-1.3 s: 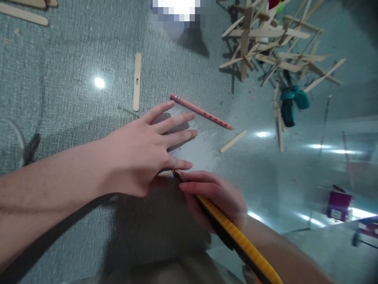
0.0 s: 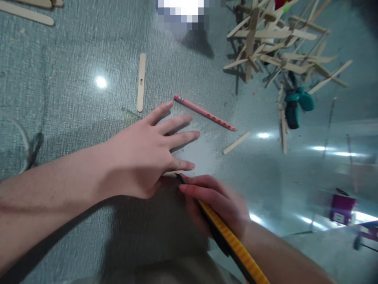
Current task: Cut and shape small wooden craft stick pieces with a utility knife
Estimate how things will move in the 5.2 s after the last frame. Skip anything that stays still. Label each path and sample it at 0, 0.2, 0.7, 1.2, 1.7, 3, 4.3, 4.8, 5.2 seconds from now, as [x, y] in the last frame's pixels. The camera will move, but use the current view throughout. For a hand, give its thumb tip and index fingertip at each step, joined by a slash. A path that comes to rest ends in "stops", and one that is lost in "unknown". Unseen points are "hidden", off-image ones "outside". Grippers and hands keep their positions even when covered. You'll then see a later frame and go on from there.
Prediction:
yellow utility knife: [227, 235] [227, 237] [232, 237] [233, 237] [240, 236] [301, 225] [248, 222] [236, 230] [236, 230]
wooden craft stick: [172, 174] [172, 174] [173, 175] [173, 174] [172, 174] [167, 182] [171, 171] stops
left hand: [168, 182]/[190, 167] [168, 181]/[191, 168] [173, 179]/[192, 168] [172, 179]/[191, 168] [171, 181]/[190, 168] [178, 162]/[177, 169] [170, 181]/[191, 164] [170, 180]/[192, 163] [165, 182]/[190, 163]
right hand: [188, 194]/[179, 190] [189, 193]/[179, 191] [189, 192]/[181, 188] [188, 191]/[183, 189] [190, 190]/[185, 188] [228, 180]/[220, 171] [189, 183]/[184, 188] [185, 189]/[179, 188] unknown

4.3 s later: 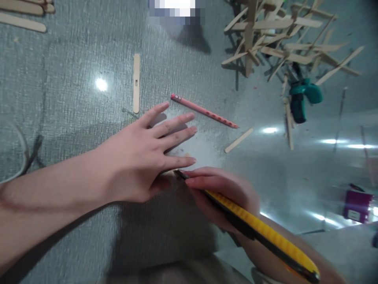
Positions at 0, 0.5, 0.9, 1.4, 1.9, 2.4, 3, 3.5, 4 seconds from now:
yellow utility knife: [251, 224] [239, 232] [239, 232] [239, 232] [237, 232] [235, 238] [262, 231] [257, 232] [248, 235]
left hand: [170, 182]/[191, 164] [170, 181]/[192, 163] [165, 183]/[190, 163] [170, 180]/[190, 161] [172, 182]/[191, 162] [166, 182]/[190, 162] [173, 172]/[160, 170] [166, 159]/[164, 173] [168, 160]/[164, 173]
right hand: [190, 183]/[183, 190] [186, 190]/[179, 190] unknown

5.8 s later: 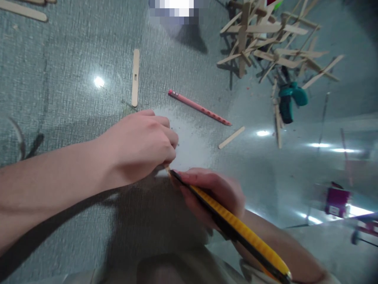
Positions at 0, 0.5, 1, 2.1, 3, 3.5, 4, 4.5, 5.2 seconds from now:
yellow utility knife: [233, 224] [230, 233] [270, 230] [230, 262] [234, 245] [226, 223] [214, 211] [227, 222] [212, 222]
wooden craft stick: [169, 171] [169, 171] [170, 175] [208, 204] [202, 202] [196, 193] [199, 186] [190, 189] [181, 183]
left hand: [158, 154]/[157, 167] [158, 154]/[159, 168] [165, 157]/[163, 163] [198, 206]/[198, 208] [202, 210]/[186, 200] [201, 204]/[195, 200] [187, 196]/[191, 195] [199, 203]/[189, 180] [187, 192]/[181, 176]
right hand: [181, 187]/[179, 183] [178, 190]/[176, 189] [210, 184]/[203, 179] [219, 206]/[218, 215] [214, 205]/[211, 209] [206, 192]/[202, 198] [202, 190]/[195, 192] [209, 193]/[202, 196] [200, 191]/[193, 193]

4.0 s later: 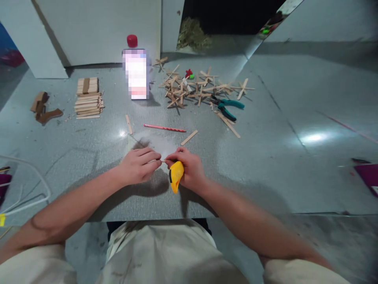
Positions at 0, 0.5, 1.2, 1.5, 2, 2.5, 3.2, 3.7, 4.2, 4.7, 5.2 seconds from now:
yellow utility knife: [176, 175] [181, 177] [174, 179] [173, 176] [176, 171] [173, 174] [179, 183] [171, 190] [172, 183] [179, 169] [168, 182]
wooden craft stick: [163, 161] [157, 162] [155, 162] [155, 162] [159, 158] [160, 159] [160, 161] [159, 161] [159, 160] [162, 153] [165, 155]
left hand: [156, 165]/[160, 167] [160, 165]/[159, 160] [158, 165]/[159, 163] [159, 164]/[160, 159] [153, 164]/[153, 165] [158, 165]/[158, 159] [155, 162]/[153, 159] [155, 163]/[157, 159] [151, 169]/[160, 161] [158, 158]/[156, 153] [160, 162]/[156, 158]
right hand: [166, 163]/[163, 166] [166, 162]/[164, 165] [163, 163]/[161, 165] [164, 162]/[162, 164] [164, 160]/[162, 162] [163, 163]/[160, 164] [166, 165]/[163, 167] [165, 168]/[162, 168] [164, 167]/[161, 166] [173, 154]/[173, 150] [165, 160]/[164, 161]

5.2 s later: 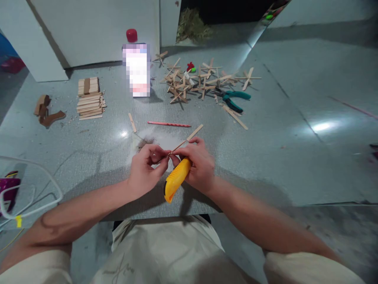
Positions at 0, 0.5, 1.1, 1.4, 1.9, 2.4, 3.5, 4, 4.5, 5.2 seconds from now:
yellow utility knife: [177, 178] [176, 179] [192, 163] [208, 132] [223, 163] [195, 181] [179, 179] [214, 147] [195, 168] [194, 167]
left hand: [168, 158]/[163, 154] [168, 159]/[162, 154] [166, 152]/[157, 144] [166, 152]/[159, 145] [169, 153]/[164, 147] [173, 160]/[165, 148] [175, 161]/[165, 149] [172, 160]/[164, 147] [175, 163]/[169, 161] [176, 161]/[171, 153]
right hand: [172, 156]/[172, 157] [173, 156]/[173, 158] [186, 143]/[185, 145] [208, 126]/[202, 119] [198, 143]/[192, 141] [180, 156]/[175, 156] [181, 153]/[176, 158] [198, 136]/[197, 136] [174, 155]/[173, 157] [177, 157]/[177, 158]

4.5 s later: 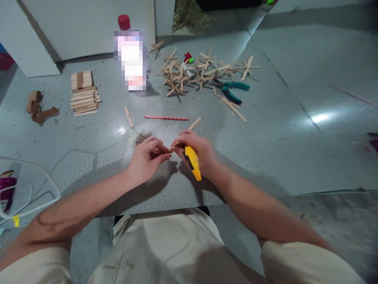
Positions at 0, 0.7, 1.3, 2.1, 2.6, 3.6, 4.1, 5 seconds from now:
yellow utility knife: [193, 162] [193, 162] [213, 151] [201, 156] [196, 168] [175, 159] [189, 149] [189, 149]
wooden craft stick: [171, 149] [172, 148] [174, 150] [168, 148] [168, 151] [149, 136] [164, 157] [168, 148]
left hand: [172, 157]/[166, 156] [173, 155]/[168, 148] [160, 137]/[161, 147] [167, 149]/[164, 147] [168, 157]/[167, 150] [152, 143]/[151, 137] [166, 166]/[167, 158] [131, 121]/[127, 113]
right hand: [171, 149]/[170, 151] [174, 151]/[174, 152] [180, 140]/[180, 148] [171, 145]/[172, 151] [172, 153]/[171, 157] [173, 152]/[177, 150] [170, 161]/[161, 154] [173, 148]/[175, 152]

